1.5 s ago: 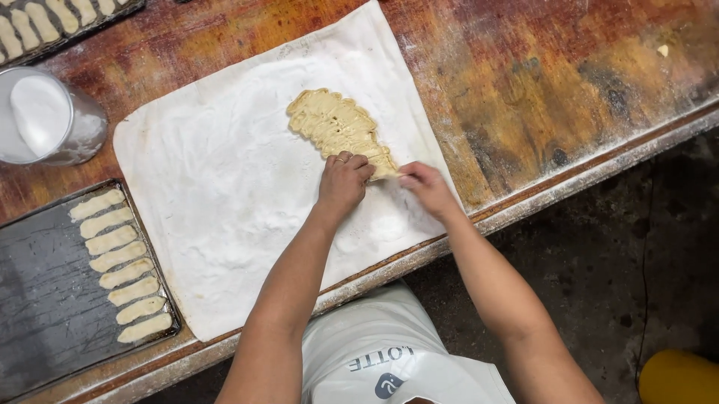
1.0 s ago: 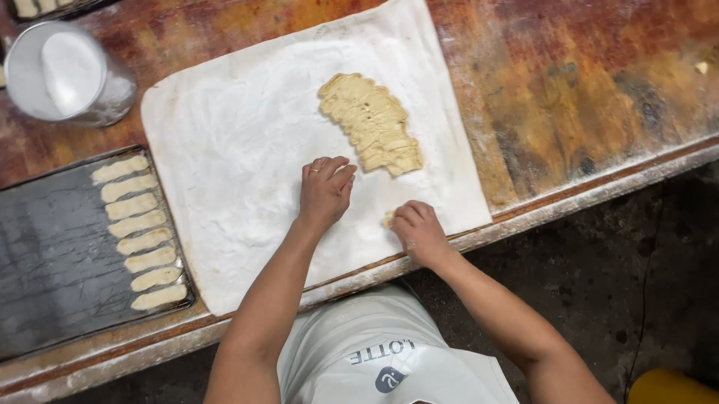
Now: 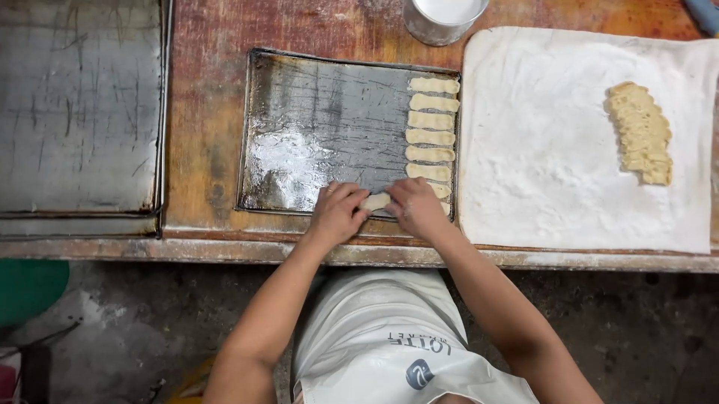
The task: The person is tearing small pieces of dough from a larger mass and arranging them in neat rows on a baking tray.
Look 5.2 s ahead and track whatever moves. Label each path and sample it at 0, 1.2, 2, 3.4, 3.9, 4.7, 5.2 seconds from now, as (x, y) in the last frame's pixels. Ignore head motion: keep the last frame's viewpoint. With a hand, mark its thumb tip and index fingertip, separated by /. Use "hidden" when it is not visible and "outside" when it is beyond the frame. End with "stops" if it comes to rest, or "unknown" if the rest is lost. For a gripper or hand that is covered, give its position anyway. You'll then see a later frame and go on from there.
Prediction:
large dough mass: (639, 131) (639, 131) (639, 131) (535, 140) (527, 145) (528, 139) (539, 144)
small dough strip: hidden hidden hidden hidden hidden (614, 201) (552, 181)
left hand: (366, 212)/(368, 195) (380, 233)/(368, 201) (608, 164)/(613, 139) (549, 187)/(550, 183) (543, 181)/(542, 182) (549, 184)/(552, 179) (503, 170)/(510, 165)
right hand: (384, 205)/(388, 193) (372, 235)/(377, 201) (636, 178)/(649, 166) (561, 203)/(558, 195) (604, 201)/(601, 199) (616, 200)/(616, 194) (566, 175)/(563, 170)

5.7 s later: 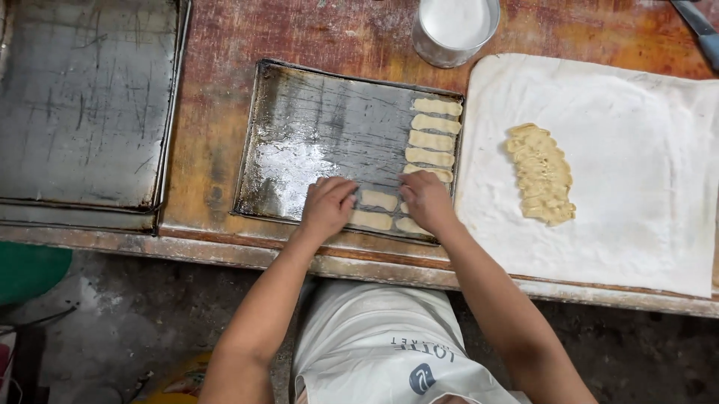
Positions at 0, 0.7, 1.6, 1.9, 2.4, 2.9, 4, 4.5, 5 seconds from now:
small dough strip: hidden hidden hidden hidden (600, 245) (552, 214) (375, 185) stops
left hand: (353, 198)/(356, 186) (374, 204)/(373, 201) (444, 209)/(442, 193) (548, 208)/(548, 203) (543, 205)/(544, 204) (479, 179)/(482, 175) (364, 188)/(369, 178) (369, 187)/(368, 182) (380, 206)/(372, 175)
right hand: (401, 189)/(400, 178) (383, 208)/(387, 206) (489, 222)/(492, 209) (554, 225)/(553, 220) (610, 246)/(603, 240) (551, 213)/(554, 208) (381, 189)/(385, 183) (383, 187)/(387, 189) (372, 212)/(382, 177)

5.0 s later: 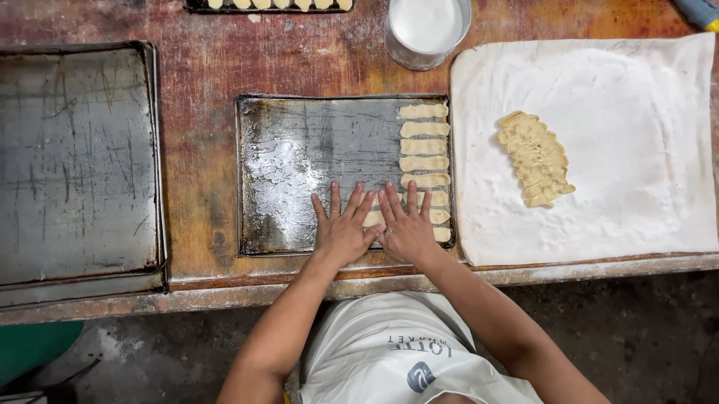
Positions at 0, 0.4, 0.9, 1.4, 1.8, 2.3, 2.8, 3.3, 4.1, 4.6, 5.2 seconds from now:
small dough strip: hidden hidden (542, 217) (374, 184) (377, 183) (375, 185) stops
small dough strip: hidden hidden hidden hidden hidden hidden hidden hidden (584, 190) (367, 164) (371, 168)
left hand: (384, 227)/(371, 196) (461, 204)/(458, 188) (520, 193)/(524, 189) (348, 177)/(349, 171) (371, 186)/(372, 179) (371, 186)/(365, 186) (383, 208)/(368, 180) (475, 192)/(473, 176) (520, 181)/(525, 172) (350, 170)/(348, 160) (365, 169)/(363, 164)
right hand: (377, 232)/(381, 195) (515, 218)/(518, 207) (540, 223)/(542, 222) (381, 186)/(378, 173) (384, 187)/(386, 180) (378, 188)/(385, 188) (375, 215)/(377, 181) (538, 211)/(539, 203) (604, 194)/(596, 188) (381, 153)/(377, 143) (380, 171)/(380, 168)

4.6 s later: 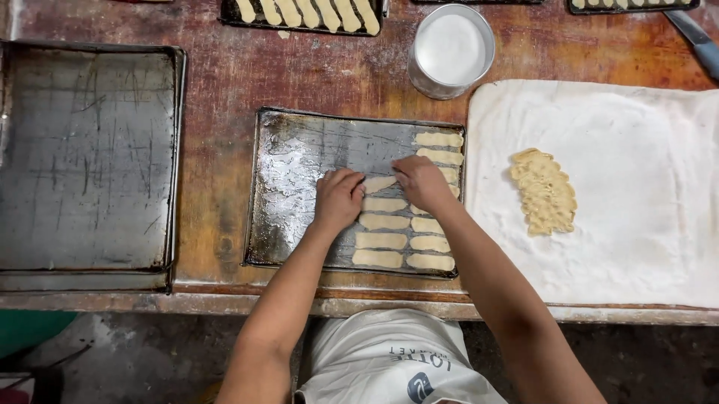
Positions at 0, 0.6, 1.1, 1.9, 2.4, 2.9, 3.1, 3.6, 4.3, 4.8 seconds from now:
small dough strip: hidden hidden hidden hidden (456, 188) (385, 169) stops
left hand: (363, 188)/(363, 177) (379, 188)/(377, 183) (392, 212)/(380, 183) (529, 219)/(529, 214) (414, 174)/(415, 166) (379, 171)/(382, 161) (379, 169)/(378, 164) (388, 190)/(377, 161) (548, 217)/(549, 213) (546, 205)/(554, 198)
right hand: (396, 174)/(393, 164) (392, 192)/(393, 188) (384, 222)/(392, 187) (527, 246)/(528, 243) (455, 201)/(461, 187) (388, 174)/(392, 168) (390, 173)/(393, 171) (384, 197)/(390, 163) (546, 232)/(544, 222) (574, 234)/(573, 228)

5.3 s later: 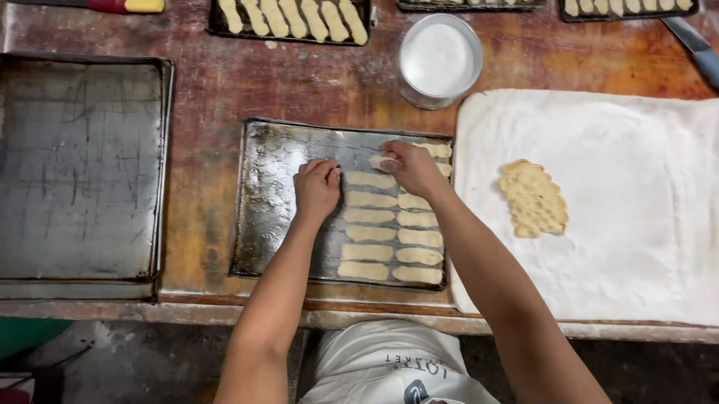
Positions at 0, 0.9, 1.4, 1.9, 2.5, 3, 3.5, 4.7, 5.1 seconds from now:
small dough strip: hidden hidden hidden hidden (423, 171) (378, 150) (374, 149) stops
left hand: (337, 171)/(337, 166) (379, 188)/(369, 158) (403, 191)/(391, 159) (517, 218)/(517, 215) (376, 168)/(376, 160) (370, 155)/(372, 141) (374, 154)/(373, 132) (536, 219)/(539, 215) (546, 217)/(540, 214)
right hand: (384, 165)/(383, 150) (370, 193)/(371, 159) (431, 226)/(442, 197) (512, 247)/(515, 242) (423, 178)/(423, 161) (379, 154)/(381, 143) (372, 172)/(380, 141) (536, 236)/(535, 231) (538, 237)/(536, 237)

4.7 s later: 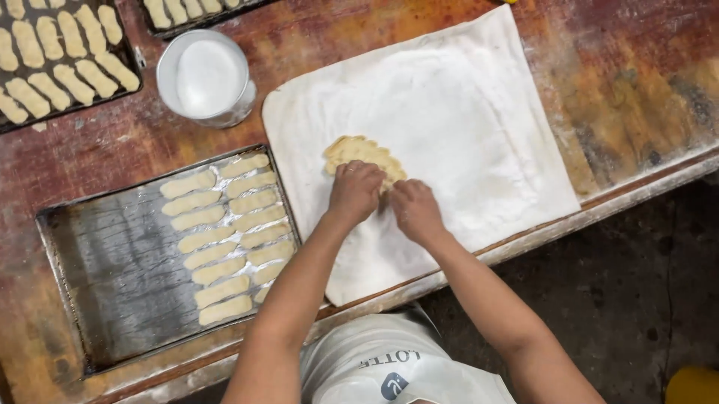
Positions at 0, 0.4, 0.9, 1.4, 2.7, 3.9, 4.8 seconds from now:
large dough mass: (364, 162) (362, 163) (362, 166) (362, 166) (362, 166) (366, 166) (305, 196)
small dough strip: hidden (386, 193) (383, 191) (199, 287) (173, 329) stops
small dough strip: hidden hidden hidden hidden hidden (358, 209) (176, 301)
left hand: (379, 186)/(383, 180) (389, 180)/(387, 179) (340, 189)/(342, 174) (127, 313)/(126, 302) (161, 368)/(156, 331) (350, 191)/(355, 183) (166, 303)/(170, 296)
right hand: (391, 201)/(390, 196) (393, 201)/(393, 201) (391, 183)/(386, 184) (188, 299)/(185, 283) (170, 370)/(176, 324) (365, 214)/(364, 210) (183, 300)/(189, 294)

